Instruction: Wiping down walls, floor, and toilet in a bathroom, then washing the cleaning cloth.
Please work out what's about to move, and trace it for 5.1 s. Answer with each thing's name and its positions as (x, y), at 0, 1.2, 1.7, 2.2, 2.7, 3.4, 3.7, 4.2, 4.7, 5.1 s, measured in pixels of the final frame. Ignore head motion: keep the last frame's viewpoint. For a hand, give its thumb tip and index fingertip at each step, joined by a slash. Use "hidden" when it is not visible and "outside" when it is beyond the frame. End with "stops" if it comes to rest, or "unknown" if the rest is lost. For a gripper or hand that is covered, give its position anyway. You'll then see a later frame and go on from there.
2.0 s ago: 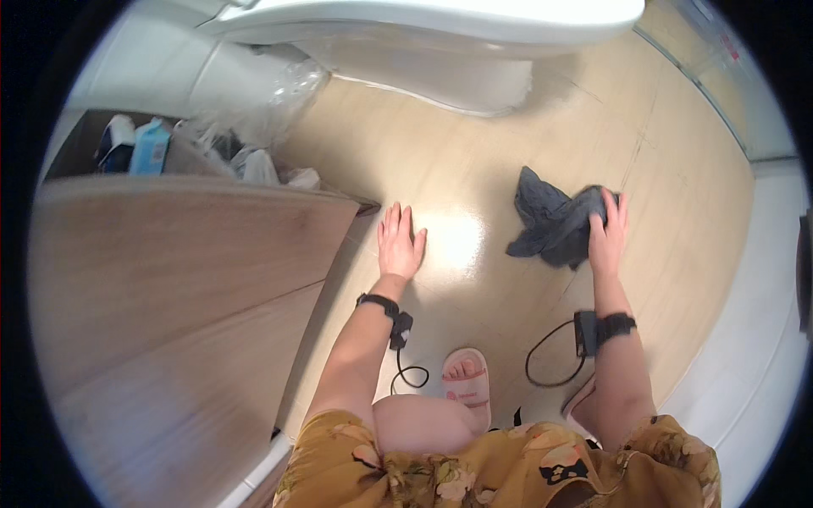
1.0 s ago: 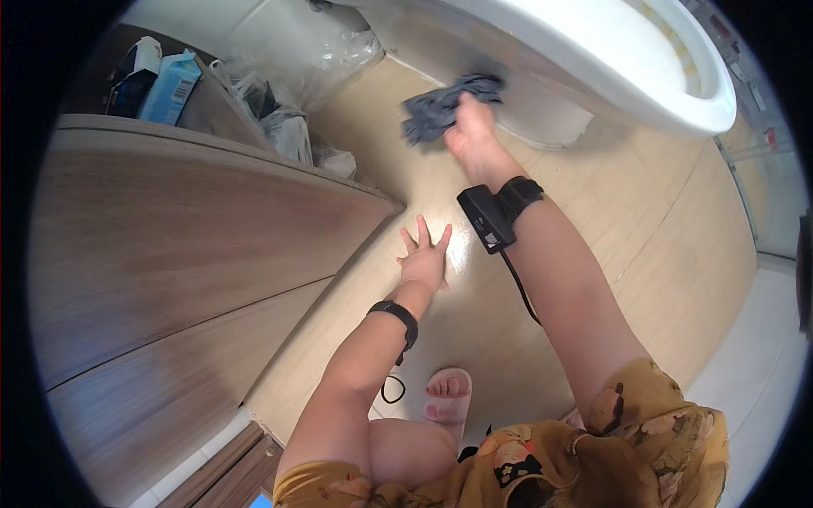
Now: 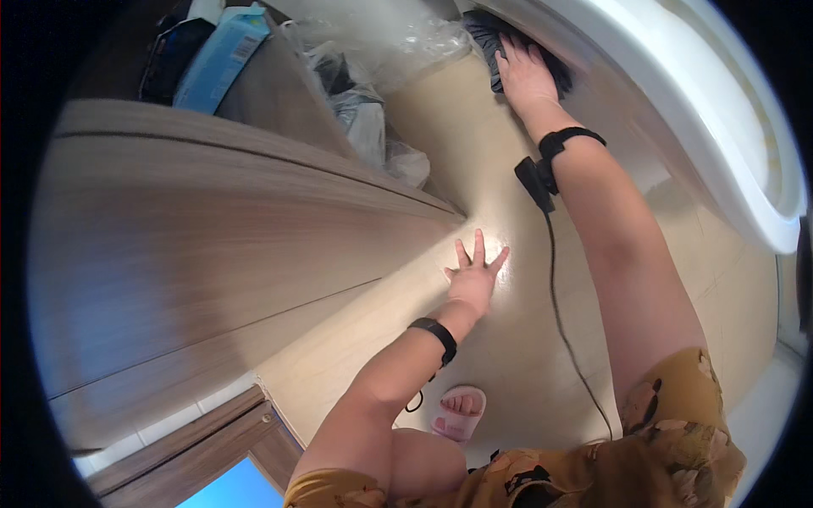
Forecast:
dark gray cleaning cloth: (513, 53) (597, 164) (652, 250) (645, 160) (645, 154) (640, 158) (674, 165) (626, 168) (637, 293) (662, 270)
left hand: (479, 304)/(504, 250) (474, 310)/(501, 250) (557, 299)/(569, 230) (555, 265)/(553, 256) (562, 281)/(566, 254) (551, 310)/(576, 244) (556, 311)/(578, 245) (546, 289)/(566, 242) (556, 283)/(556, 231) (489, 306)/(523, 243)
right hand: (511, 75)/(506, 54) (601, 185)/(591, 167) (663, 252)/(664, 244) (629, 166)/(661, 167) (650, 166)/(668, 157) (654, 142)/(649, 139) (680, 117)/(676, 98) (623, 175)/(648, 173) (660, 294)/(653, 277) (673, 256)/(672, 250)

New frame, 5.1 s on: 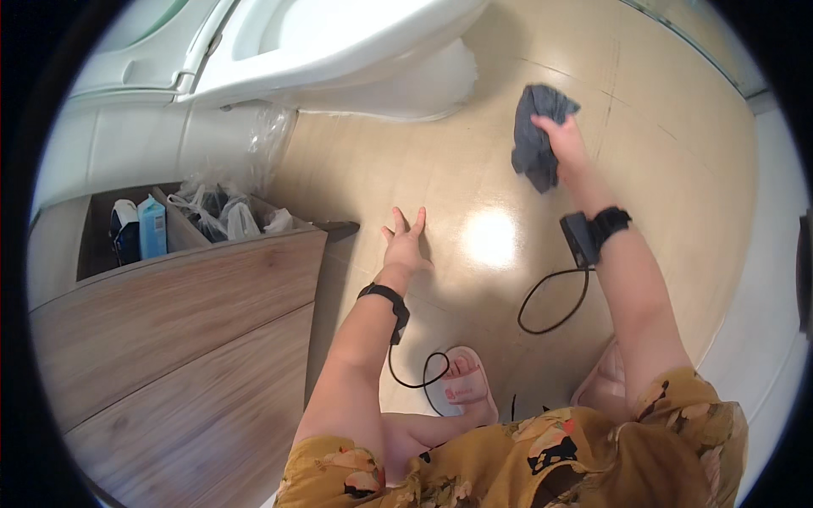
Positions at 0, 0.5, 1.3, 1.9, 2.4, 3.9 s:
dark gray cleaning cloth: (540, 133) (428, 162) (584, 187) (463, 275) (473, 274) (495, 259)
left hand: (430, 273)/(422, 208) (431, 275)/(426, 217) (387, 379)/(380, 360) outside (365, 375)/(366, 354) (363, 385)/(332, 361)
right hand: (533, 114)/(536, 110) (421, 165)/(425, 145) (580, 210)/(572, 185) (482, 287)/(453, 276) (482, 277)/(468, 264) (487, 286)/(486, 256)

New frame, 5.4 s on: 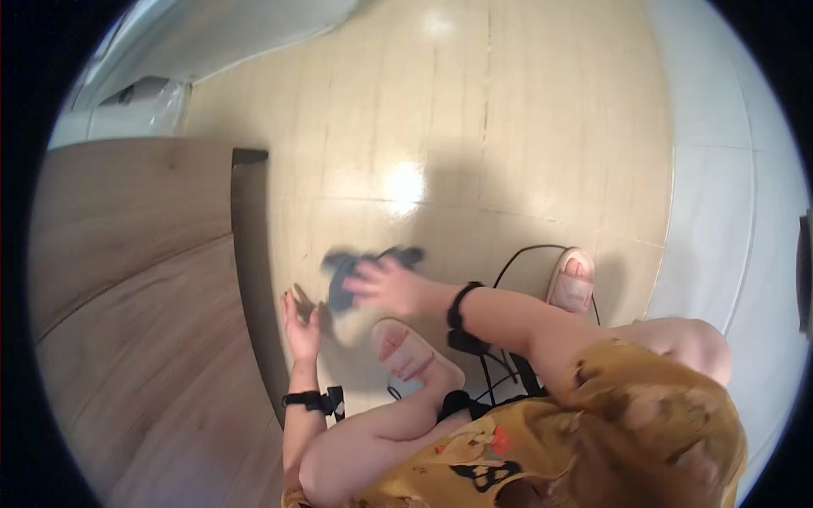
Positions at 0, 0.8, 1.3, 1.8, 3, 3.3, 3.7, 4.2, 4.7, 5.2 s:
dark gray cleaning cloth: (362, 272) (412, 182) (584, 133) (611, 75) (562, 127) (633, 217) (616, 227) (616, 227) (616, 227) (642, 177)
left hand: (315, 314)/(289, 291) (318, 312)/(314, 269) (445, 188)/(441, 122) (444, 193)/(444, 123) (444, 184)/(441, 113) (440, 182)/(437, 113) (445, 176)/(441, 107) (438, 173)/(440, 108) (434, 160)/(434, 101) (341, 267)/(334, 221)
right hand: (380, 295)/(364, 284) (435, 189)/(414, 190) (567, 152)/(578, 130) (600, 86)/(609, 72) (561, 154)/(563, 130) (618, 229)/(633, 208) (581, 266)/(589, 229) (579, 437)/(578, 435) outside (625, 189)/(633, 166)

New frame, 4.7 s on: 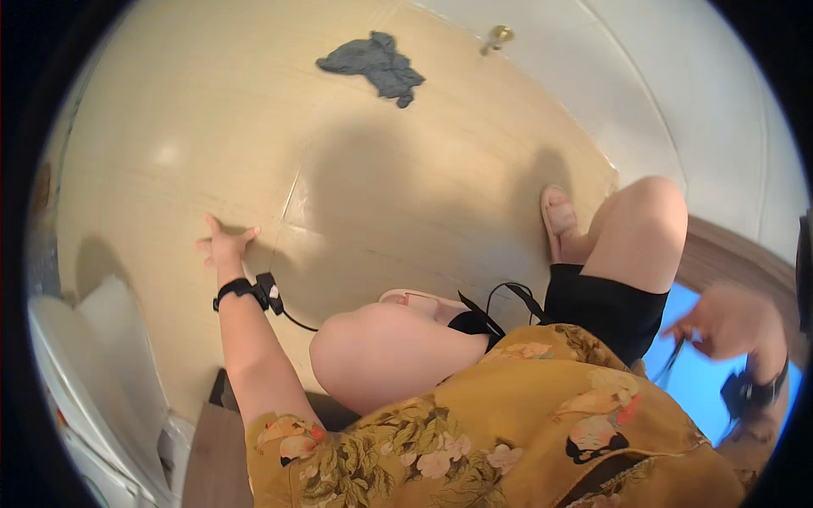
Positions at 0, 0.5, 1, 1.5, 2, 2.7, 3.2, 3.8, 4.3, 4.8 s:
dark gray cleaning cloth: (376, 65) (327, 24) (365, 17) (375, 16) (280, 338) (299, 244) (309, 31) (346, 33) (362, 36) outside
left hand: (249, 242)/(200, 229) (313, 356)/(278, 347) (542, 501)/(504, 504) (350, 340)/(333, 365) (363, 315)/(325, 353) (361, 335)/(320, 361) (294, 386)/(269, 389) (106, 209)/(88, 174) (192, 146)/(150, 173) (162, 160)/(130, 182)
right hand: (674, 325)/(649, 335) (330, 50)/(308, 36) (369, 34)/(352, 10) (366, 26)/outside (303, 330)/(289, 350) (331, 258)/(304, 253) (329, 54)/(307, 42) (377, 36)/(351, 35) (368, 30)/(344, 33) outside

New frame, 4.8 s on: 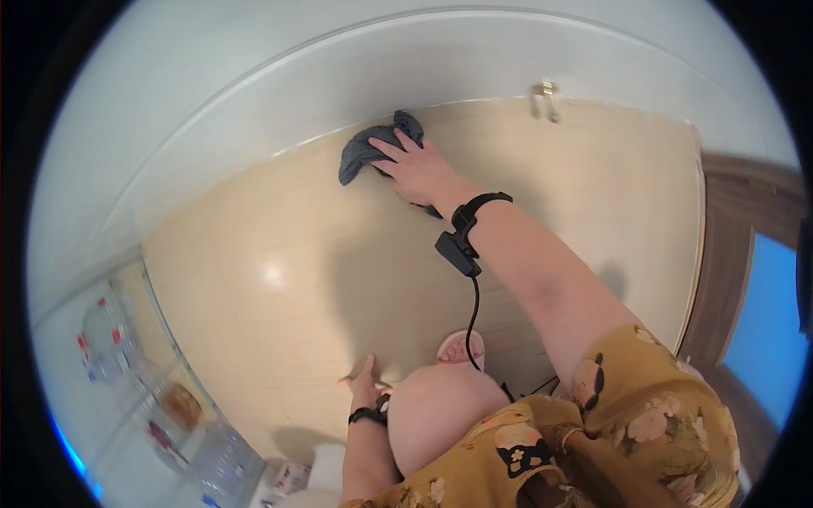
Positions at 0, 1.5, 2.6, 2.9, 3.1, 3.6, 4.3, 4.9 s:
dark gray cleaning cloth: (384, 150) (665, 161) (655, 216) (542, 200) (560, 228) (577, 247) (659, 215) (584, 165)
left hand: (372, 356)/(341, 375) (489, 223)/(461, 148) (489, 216)/(470, 142) (481, 210)/(460, 140) (477, 209)/(459, 143) (478, 207)/(461, 144) (483, 211)/(470, 147) (472, 208)/(464, 145)
right hand: (400, 174)/(378, 158) (655, 150)/(668, 142) (651, 209)/(659, 210) (530, 234)/(540, 213) (560, 267)/(566, 244) (568, 261)/(580, 259) (653, 219)/(665, 214) (585, 192)/(590, 175)

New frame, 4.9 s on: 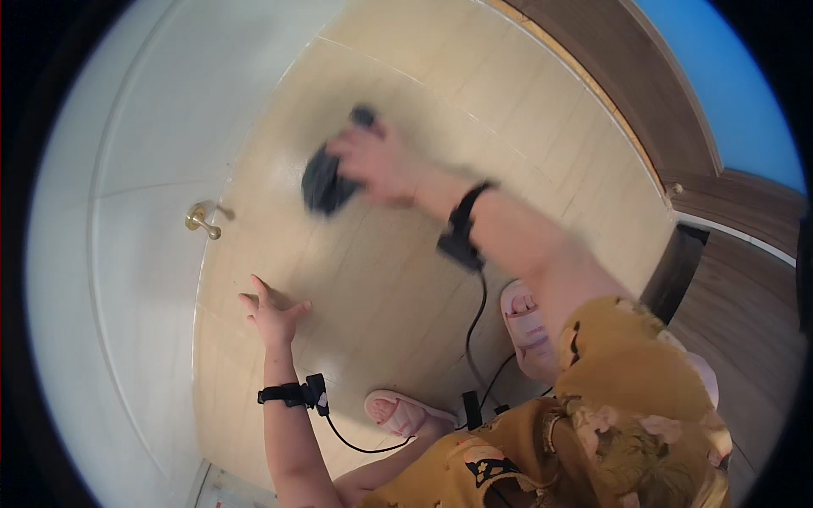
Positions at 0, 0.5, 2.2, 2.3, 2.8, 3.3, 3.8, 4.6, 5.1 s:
dark gray cleaning cloth: (335, 168) (605, 148) (603, 148) (616, 164) (464, 221) (525, 176) (640, 255) (530, 184) (609, 203)
left hand: (305, 311)/(250, 280) (302, 310)/(248, 277) (320, 326)/(272, 294) (320, 325)/(272, 294) (325, 317)/(272, 280) (317, 325)/(270, 289) (312, 326)/(269, 295) (312, 328)/(270, 296) (316, 319)/(274, 285)
right hand: (370, 186)/(353, 167) (591, 147)/(610, 147) (591, 155)/(594, 139) (605, 173)/(609, 159) (482, 248)/(465, 236) (526, 209)/(524, 190) (648, 238)/(646, 243) (528, 220)/(531, 197) (610, 186)/(608, 182)

